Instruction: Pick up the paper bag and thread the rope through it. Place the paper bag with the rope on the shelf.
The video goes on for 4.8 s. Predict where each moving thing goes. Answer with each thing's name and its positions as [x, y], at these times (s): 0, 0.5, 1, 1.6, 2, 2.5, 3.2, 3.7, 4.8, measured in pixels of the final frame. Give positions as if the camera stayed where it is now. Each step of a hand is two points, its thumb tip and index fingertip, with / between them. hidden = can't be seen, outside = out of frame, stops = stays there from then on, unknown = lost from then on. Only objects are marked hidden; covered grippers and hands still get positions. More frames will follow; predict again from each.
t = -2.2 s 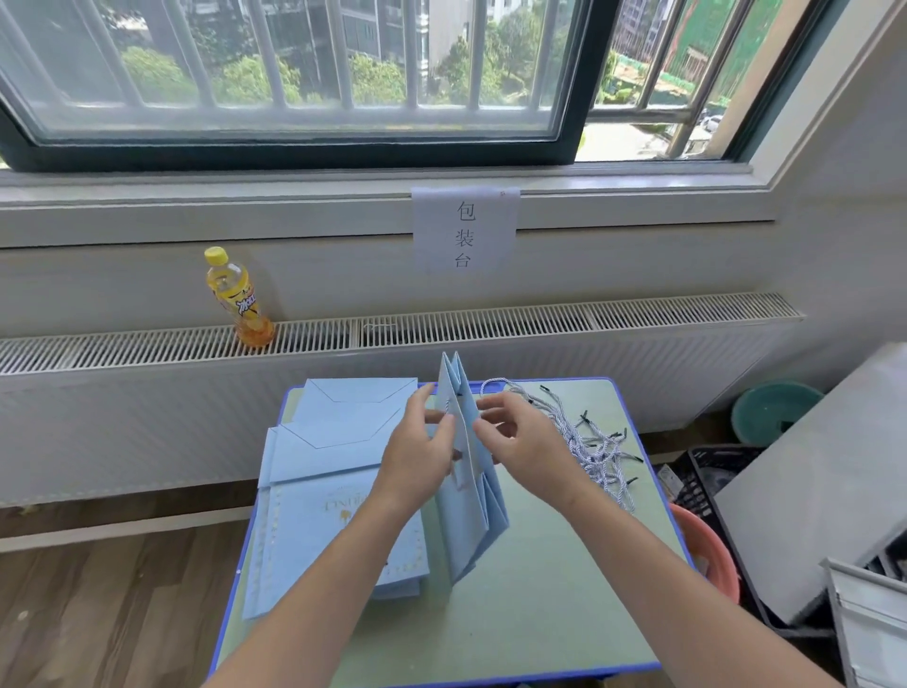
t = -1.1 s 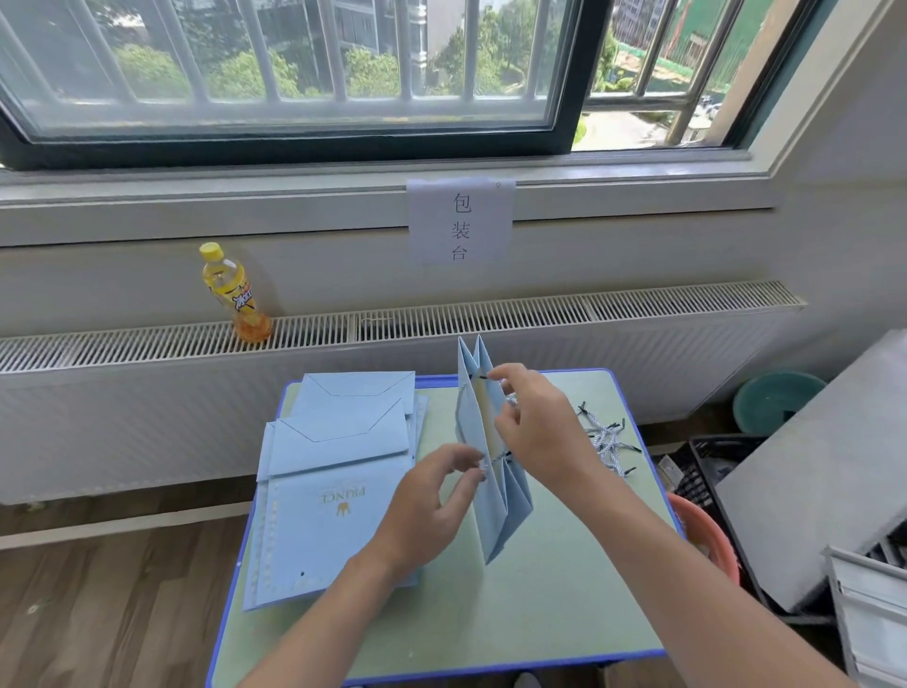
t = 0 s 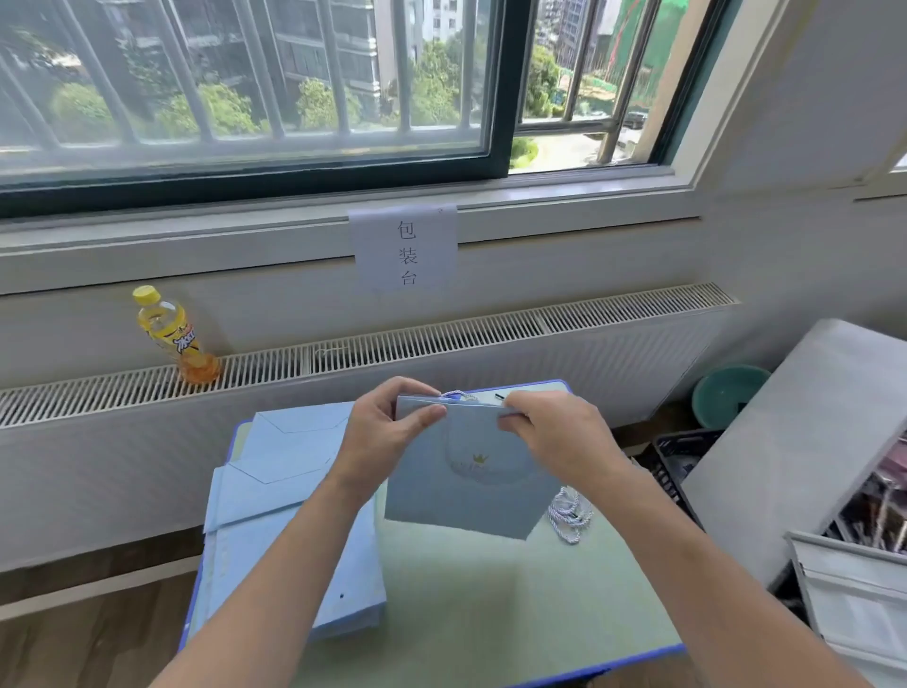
light blue paper bag with rope handles: [471, 465] [489, 497] [471, 530] [472, 539] [480, 532] [153, 602] outside hidden hidden
left hand: [442, 408]/[435, 395] [428, 436]/[419, 432] [490, 612]/[475, 574] [468, 599]/[424, 567] [448, 569]/[418, 550] [114, 674]/[68, 674] unknown
right hand: [500, 407]/[517, 418] [514, 423]/[527, 395] [509, 512]/[508, 468] [519, 566]/[530, 530] [528, 524]/[540, 508] [249, 537]/[263, 502] outside unknown

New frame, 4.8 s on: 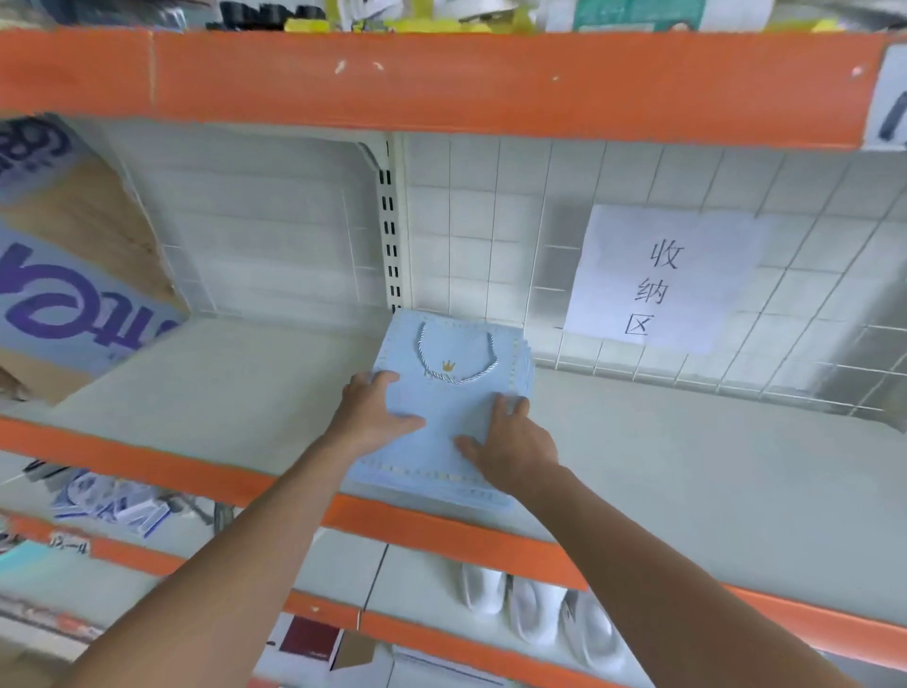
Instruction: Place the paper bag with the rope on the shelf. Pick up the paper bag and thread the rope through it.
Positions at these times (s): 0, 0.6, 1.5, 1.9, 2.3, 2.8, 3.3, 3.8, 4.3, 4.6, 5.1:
left hand: [423, 420]/[396, 376] [440, 413]/[409, 375] outside unknown
right hand: [460, 432]/[501, 396] [462, 449]/[506, 413] outside unknown

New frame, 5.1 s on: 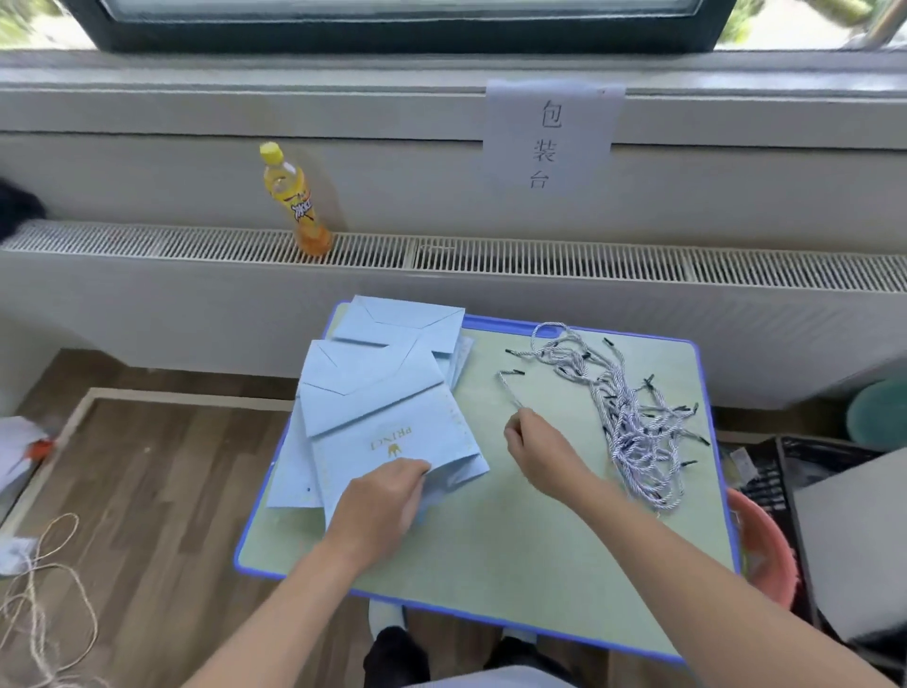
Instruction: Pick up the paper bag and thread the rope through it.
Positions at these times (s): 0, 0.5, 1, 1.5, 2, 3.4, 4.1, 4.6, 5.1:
light blue paper bag: [385, 431] [421, 360] [522, 449] [500, 464] [491, 470] [520, 473] [539, 476] [520, 467] [520, 466]
white braided rope with black tips: [510, 396] [507, 432] [572, 455] [527, 449] [503, 415] [533, 455] [531, 424] [523, 441] [489, 401]
left hand: [417, 477]/[425, 470] [409, 302]/[414, 315] [510, 394]/[502, 380] [472, 388]/[458, 412] [439, 414]/[470, 390] [497, 383]/[500, 385] [499, 415]/[489, 440] [461, 414]/[481, 394] [494, 426]/[490, 423]
right hand: [511, 429]/[510, 438] [482, 333]/[478, 349] [522, 371]/[536, 383] [492, 385]/[477, 395] [486, 398]/[481, 395] [516, 401]/[516, 397] [523, 400]/[510, 401] [526, 444]/[520, 442] [497, 364]/[492, 369]

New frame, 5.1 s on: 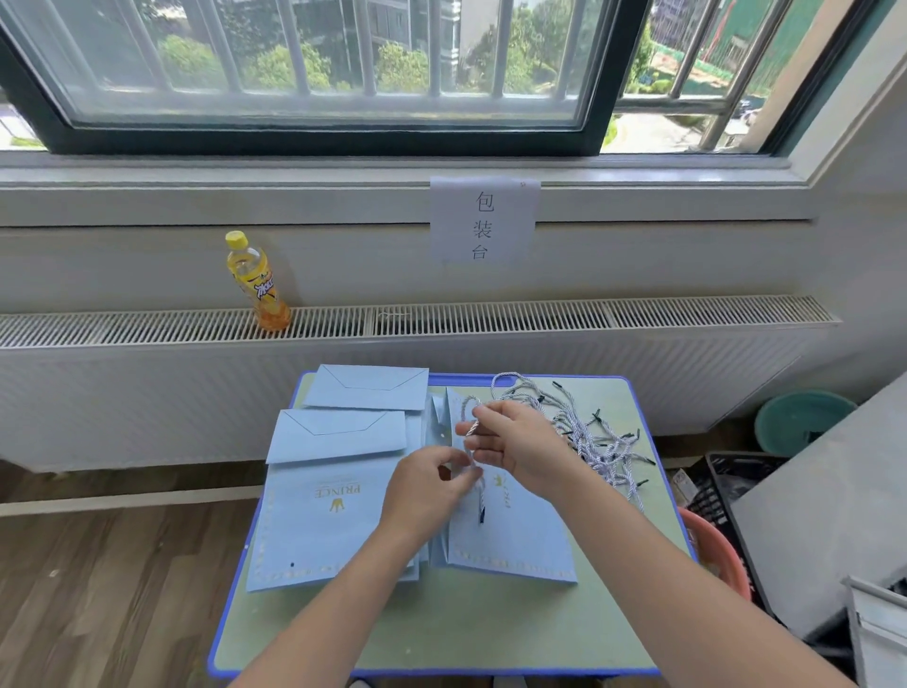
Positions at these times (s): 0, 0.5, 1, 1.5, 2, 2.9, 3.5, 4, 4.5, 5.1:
light blue paper bag: [503, 504] [493, 489] [487, 482] [483, 476] [483, 477] [497, 479] [502, 465] [505, 465] [524, 443] [492, 439]
white braided rope with black tips: [472, 443] [459, 435] [498, 419] [495, 429] [494, 430] [505, 431] [518, 417] [522, 431] hidden hidden
left hand: [479, 465]/[475, 464] [456, 448]/[461, 451] [443, 463]/[439, 433] [434, 469]/[452, 452] [433, 478]/[460, 456] [458, 474]/[486, 455] [466, 469]/[472, 478] [476, 441]/[480, 442] [495, 425]/[488, 437] [489, 386]/[486, 392]
right hand: [475, 409]/[471, 413] [466, 492]/[473, 487] [480, 469]/[475, 473] [467, 488]/[472, 488] [468, 491]/[470, 491] [482, 461]/[488, 465] [497, 460]/[503, 458] [509, 451]/[512, 441] [548, 407]/[542, 411] [544, 380]/[543, 368]

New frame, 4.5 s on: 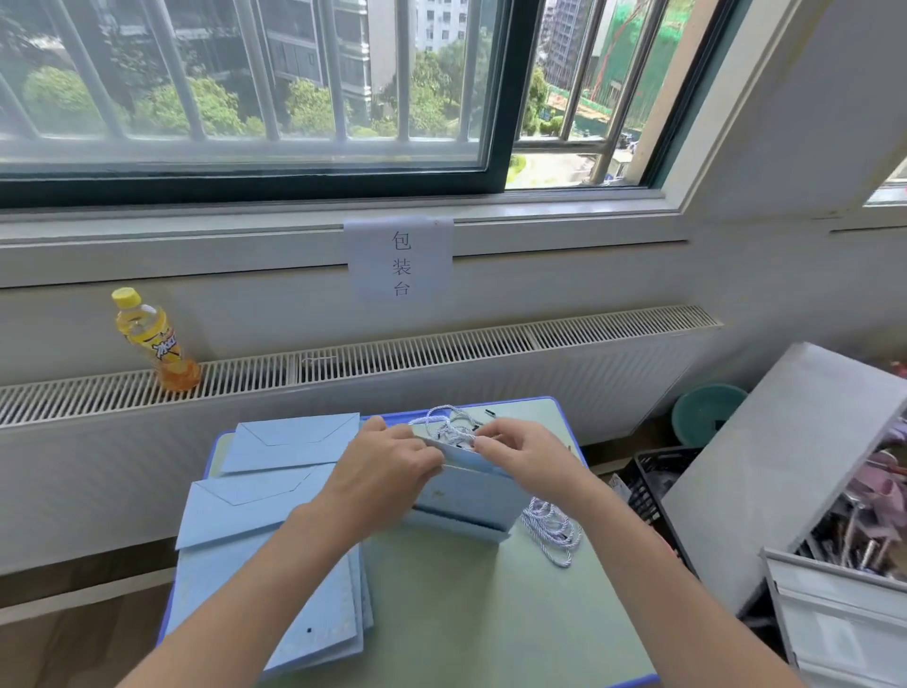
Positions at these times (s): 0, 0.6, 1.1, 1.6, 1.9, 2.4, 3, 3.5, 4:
light blue paper bag: [456, 485] [425, 485] [400, 526] [403, 535] [403, 534] [408, 545] [416, 548] [432, 544] [443, 544]
white braided rope with black tips: hidden hidden [457, 438] [438, 439] [434, 437] [429, 480] [430, 484] [440, 477] [455, 475]
left hand: [426, 470]/[420, 483] [417, 430]/[415, 437] [355, 473]/[359, 479] [351, 495]/[360, 493] [358, 494]/[374, 468] [373, 490]/[390, 472] [376, 496]/[420, 470] [412, 468]/[420, 469] [405, 504]/[414, 486]
right hand: [476, 444]/[471, 450] [472, 415]/[469, 403] [463, 440]/[456, 437] [431, 446]/[429, 446] [421, 435]/[410, 435] [403, 475]/[396, 471] [404, 473]/[396, 479] [421, 477]/[420, 468] [452, 477]/[456, 476]

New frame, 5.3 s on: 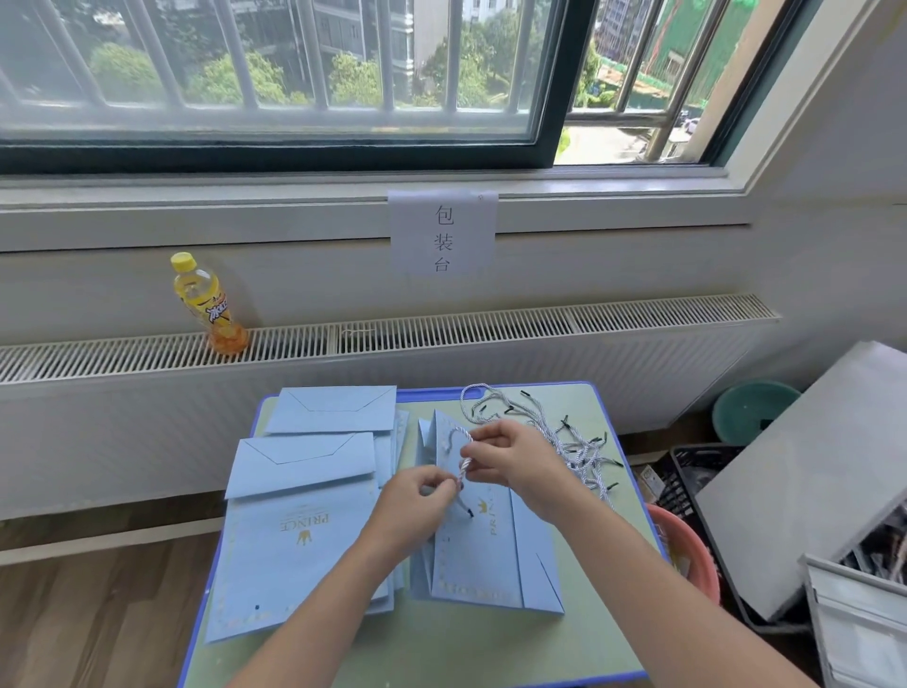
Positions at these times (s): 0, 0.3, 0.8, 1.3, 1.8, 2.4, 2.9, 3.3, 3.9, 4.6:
light blue paper bag: [485, 522] [479, 519] [478, 505] [474, 492] [480, 494] [493, 489] [498, 483] [505, 483] [480, 478] [438, 469]
white braided rope with black tips: [462, 457] [459, 457] [469, 457] [484, 471] [490, 471] [491, 460] [498, 457] [501, 454] [488, 446] [463, 451]
left hand: [450, 480]/[466, 488] [456, 475]/[461, 485] [441, 486]/[439, 436] [437, 504]/[447, 469] [452, 525]/[457, 464] [463, 497]/[481, 459] [466, 496]/[475, 492] [462, 492]/[494, 483] [458, 467]/[465, 444] [415, 446]/[452, 409]
right hand: [465, 454]/[470, 442] [471, 449]/[469, 454] [461, 503]/[462, 503] [465, 520]/[477, 525] [466, 521]/[476, 526] [478, 498]/[492, 489] [498, 484]/[500, 484] [473, 481]/[490, 479] [497, 470]/[500, 465] [465, 425]/[466, 398]

